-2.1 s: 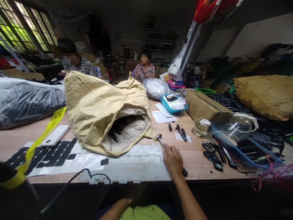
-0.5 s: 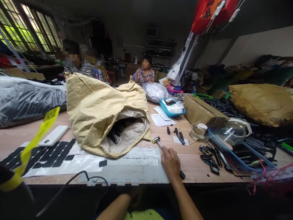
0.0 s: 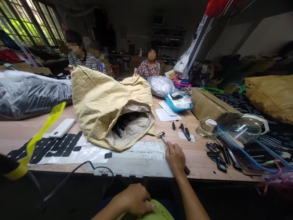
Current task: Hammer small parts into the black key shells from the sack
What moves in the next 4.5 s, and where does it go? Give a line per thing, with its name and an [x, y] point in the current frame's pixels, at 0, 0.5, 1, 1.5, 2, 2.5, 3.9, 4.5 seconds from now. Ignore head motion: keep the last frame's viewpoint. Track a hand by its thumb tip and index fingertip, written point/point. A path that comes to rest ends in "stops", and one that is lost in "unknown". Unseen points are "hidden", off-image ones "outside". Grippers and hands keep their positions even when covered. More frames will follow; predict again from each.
small mallet with yellow face and black grip: [166, 143] [166, 142] [167, 143] [167, 144] [153, 156] [161, 153] [168, 144] [167, 144]
left hand: [154, 201]/[150, 203] [122, 130]/[117, 133] [145, 149]/[145, 147] [146, 150]/[146, 148] [145, 149]/[146, 148] [146, 149]/[146, 147] [145, 176]/[147, 175] [146, 204]/[147, 199]
right hand: [169, 148]/[167, 142] [169, 148]/[166, 142] [169, 147]/[166, 142] [169, 150]/[164, 143] [158, 161]/[152, 154] [163, 157]/[158, 151] [170, 149]/[167, 143] [170, 149]/[168, 143]

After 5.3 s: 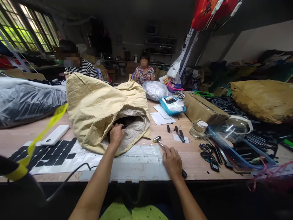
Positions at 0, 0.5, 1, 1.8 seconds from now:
small mallet with yellow face and black grip: [163, 147] [162, 147] [163, 147] [153, 159]
left hand: [123, 131]/[125, 128] [140, 154]/[143, 152] stops
right hand: [166, 152]/[163, 146] [166, 152]/[163, 146] [166, 152]/[163, 147] [155, 162]/[150, 154]

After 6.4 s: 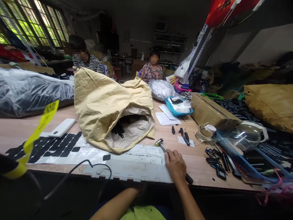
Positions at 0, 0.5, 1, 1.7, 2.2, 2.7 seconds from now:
small mallet with yellow face and black grip: [165, 151] [165, 151] [165, 150] [165, 150] [166, 149] [152, 157]
black key shell: hidden hidden hidden [141, 146] [145, 150] [143, 149]
right hand: [167, 154]/[165, 151] [167, 154]/[165, 151] [167, 153]/[165, 150] [167, 153]/[165, 150] [166, 152]/[163, 148] [154, 159]/[150, 152]

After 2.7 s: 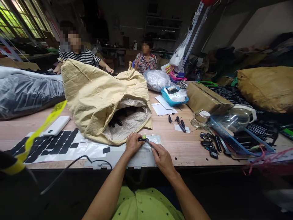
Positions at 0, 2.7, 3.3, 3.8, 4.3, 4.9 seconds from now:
small mallet with yellow face and black grip: [151, 145] [163, 136] stops
right hand: [153, 148]/[148, 141] [164, 137]/[163, 134] stops

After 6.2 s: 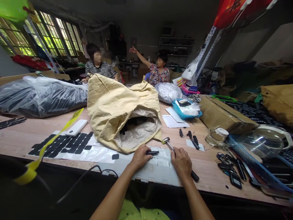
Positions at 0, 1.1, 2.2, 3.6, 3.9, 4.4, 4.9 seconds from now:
small mallet with yellow face and black grip: [172, 149] [163, 61] [159, 160] [183, 154] stops
black key shell: [153, 153] [151, 152] [150, 153] hidden outside hidden hidden
right hand: [173, 151]/[172, 149] [164, 69]/[160, 72] [161, 164]/[155, 155] [184, 156]/[183, 152] stops

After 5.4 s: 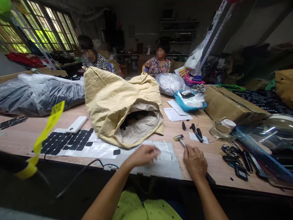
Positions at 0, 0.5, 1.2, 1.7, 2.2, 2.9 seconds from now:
small mallet with yellow face and black grip: [185, 146] [184, 146] [184, 146] [177, 150] [164, 153] [175, 147]
left hand: [158, 153]/[161, 156] [127, 125]/[125, 121] [151, 149]/[155, 139] [153, 147]/[154, 145] stops
right hand: [187, 149]/[185, 146] [185, 149]/[184, 144] [185, 149]/[184, 145] [178, 153]/[174, 150] [164, 156]/[159, 148] [177, 151]/[173, 143]

